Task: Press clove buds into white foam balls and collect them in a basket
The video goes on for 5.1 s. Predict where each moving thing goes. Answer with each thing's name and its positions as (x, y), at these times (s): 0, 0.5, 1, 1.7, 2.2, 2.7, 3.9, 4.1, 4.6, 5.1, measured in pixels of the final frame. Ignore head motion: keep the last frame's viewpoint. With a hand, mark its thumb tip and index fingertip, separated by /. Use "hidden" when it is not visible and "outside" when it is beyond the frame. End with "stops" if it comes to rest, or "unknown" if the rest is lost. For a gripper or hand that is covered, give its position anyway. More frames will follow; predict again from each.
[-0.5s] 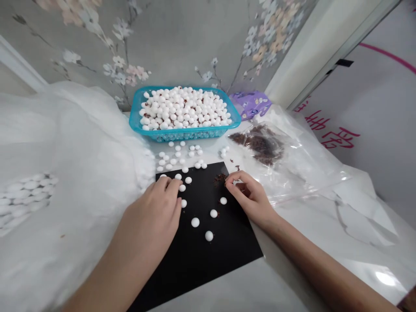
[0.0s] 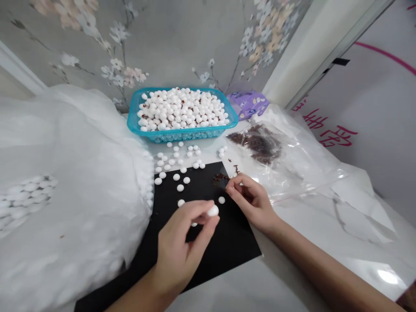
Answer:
white foam ball: (213, 211) (209, 199) (209, 201) (210, 204) (201, 196) (194, 221) stops
brown clove bud: (227, 188) (217, 201) (216, 201) (216, 203) hidden hidden hidden hidden hidden hidden
brown clove bud: hidden hidden hidden hidden hidden (221, 183) (213, 198) (213, 199) stops
left hand: (208, 213)/(211, 201) (209, 205)/(209, 196) (209, 206)/(211, 198) (210, 208)/(211, 202) (199, 200)/(202, 193) (175, 191)/(184, 179) (211, 210)/(205, 203) (211, 210)/(204, 204) (209, 207)/(199, 204) (210, 205)/(199, 204)
right hand: (228, 188)/(230, 195) (221, 199)/(221, 206) (218, 200)/(220, 206) (216, 204)/(224, 209) (225, 186)/(215, 182) (226, 185)/(223, 188) (218, 199)/(215, 201) (217, 200)/(215, 203) (214, 209)/(214, 199) (213, 210)/(213, 200)

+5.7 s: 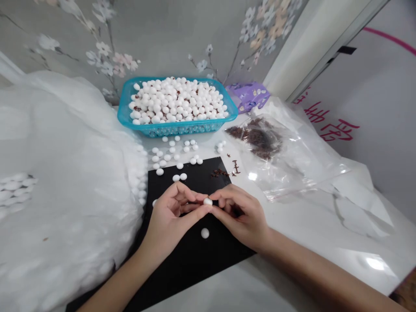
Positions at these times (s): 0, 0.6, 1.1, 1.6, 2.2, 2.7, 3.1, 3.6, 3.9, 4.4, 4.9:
white foam ball: (208, 202) (194, 190) (191, 178) stops
white foam ball: (155, 203) (159, 199) (162, 196) (180, 189) (199, 197) stops
white foam ball: hidden hidden hidden hidden hidden (216, 213) (212, 209) (209, 206) (208, 206) (195, 191) (192, 188)
brown clove bud: hidden hidden hidden (228, 174) (227, 175) (222, 195) (214, 203) (211, 201) hidden hidden hidden
left hand: (208, 205)/(193, 204) (194, 195)/(188, 196) (160, 214)/(163, 207) (174, 193)/(175, 191) (167, 194)/(169, 183) (216, 218)/(216, 212) (213, 215)/(213, 208) (208, 214)/(211, 206) (208, 213)/(211, 205) (193, 199)/(195, 190) (181, 188)/(189, 175)
right hand: (212, 207)/(211, 201) (225, 185)/(222, 175) (232, 175)/(230, 177) (232, 176)/(229, 177) (231, 177)/(228, 178) (229, 196)/(225, 196) (220, 203)/(217, 204) (217, 210)/(213, 202) (215, 209)/(210, 202) (224, 192)/(217, 182) (224, 184)/(214, 181)

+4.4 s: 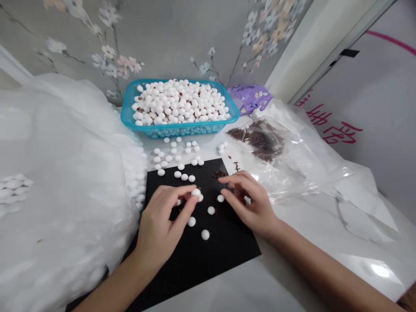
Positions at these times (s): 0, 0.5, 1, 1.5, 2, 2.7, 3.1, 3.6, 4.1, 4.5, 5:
white foam ball: hidden hidden (179, 178) (211, 207) (211, 209) (210, 210) (209, 210) (208, 207) (209, 208) (212, 212) (210, 214)
brown clove bud: hidden hidden (220, 183) (216, 200) (214, 204) hidden hidden hidden hidden hidden hidden
left hand: (194, 200)/(196, 191) (182, 189)/(189, 176) (179, 185)/(175, 177) (207, 213)/(209, 207) (208, 215)/(215, 211) (207, 215)/(213, 213) (206, 215)/(213, 213) (205, 211)/(208, 209) (207, 214)/(208, 209) (210, 218)/(210, 213) (210, 219)/(210, 217)
right hand: (224, 194)/(217, 183) (225, 186)/(215, 182) (225, 187)/(221, 187) (221, 199)/(219, 202) (218, 204)/(217, 205) (214, 215)/(213, 207) (214, 215)/(212, 208) (210, 223)/(212, 205) (212, 216)/(212, 206) (211, 217)/(218, 216) (211, 219)/(217, 221)

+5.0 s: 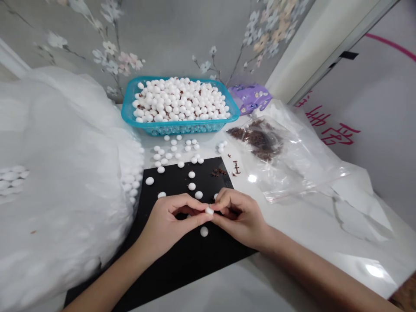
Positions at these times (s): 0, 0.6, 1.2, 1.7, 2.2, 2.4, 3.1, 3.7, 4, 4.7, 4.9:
white foam ball: (198, 195) (198, 195) (198, 195) (202, 199) (203, 202) (200, 204) (208, 198) stops
brown clove bud: hidden hidden hidden hidden hidden hidden hidden hidden (234, 174) (216, 202) (215, 202)
left hand: (209, 216)/(209, 213) (206, 210)/(209, 195) (208, 213)/(210, 208) (204, 203)/(200, 186) (202, 204)/(206, 201) (198, 207)/(207, 204) (148, 185)/(153, 188) (181, 187)/(187, 175) (202, 203)/(203, 196) (213, 211)/(205, 205) (212, 210)/(203, 208)
right hand: (210, 216)/(216, 217) (234, 178)/(229, 171) (229, 178)/(224, 177) (233, 177)/(231, 176) (237, 174)/(235, 167) (236, 174)/(235, 169) (237, 174)/(236, 167) (236, 177)/(235, 171) (239, 181)/(238, 173) (221, 205)/(221, 203) (221, 207)/(220, 203)

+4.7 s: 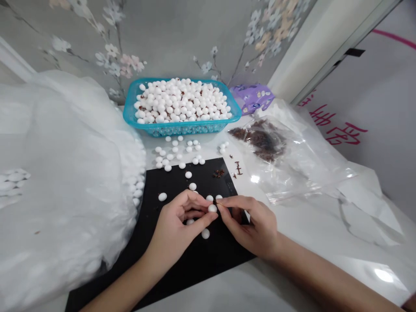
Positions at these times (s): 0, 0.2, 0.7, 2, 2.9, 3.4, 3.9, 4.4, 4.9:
white foam ball: hidden hidden hidden hidden (190, 192) (204, 197) (208, 205) stops
brown clove bud: hidden hidden hidden hidden (226, 177) (215, 195) (214, 200) (211, 200) hidden
left hand: (215, 212)/(207, 207) (213, 212)/(204, 210) (211, 210)/(195, 214) (191, 191)/(196, 173) (185, 188)/(187, 183) (203, 204)/(206, 192) (207, 211)/(213, 205) (205, 209)/(211, 205) (205, 211)/(211, 208)
right hand: (223, 207)/(222, 205) (223, 209)/(221, 204) (217, 215)/(218, 210) (227, 184)/(218, 181) (232, 185)/(224, 186) (222, 198)/(218, 187) (222, 203)/(223, 197) (219, 208)/(223, 196) (218, 209)/(223, 203)

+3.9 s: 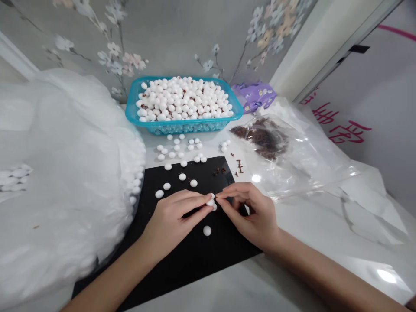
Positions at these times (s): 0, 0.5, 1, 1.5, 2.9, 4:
white foam ball: (210, 202) (208, 202) (208, 203) (199, 189) hidden hidden
white foam ball: hidden hidden hidden hidden (199, 190) (210, 207)
brown clove bud: hidden hidden hidden hidden (221, 191) (216, 206)
left hand: (208, 208)/(215, 202) (207, 206)/(213, 202) (207, 208)/(212, 205) (196, 195)/(200, 189) (199, 192)/(202, 189) (211, 214)/(212, 207)
right hand: (224, 201)/(225, 194) (220, 205)/(224, 193) (219, 206)/(224, 201) (234, 180)/(227, 174) (224, 192)/(226, 183) (217, 209)/(229, 204)

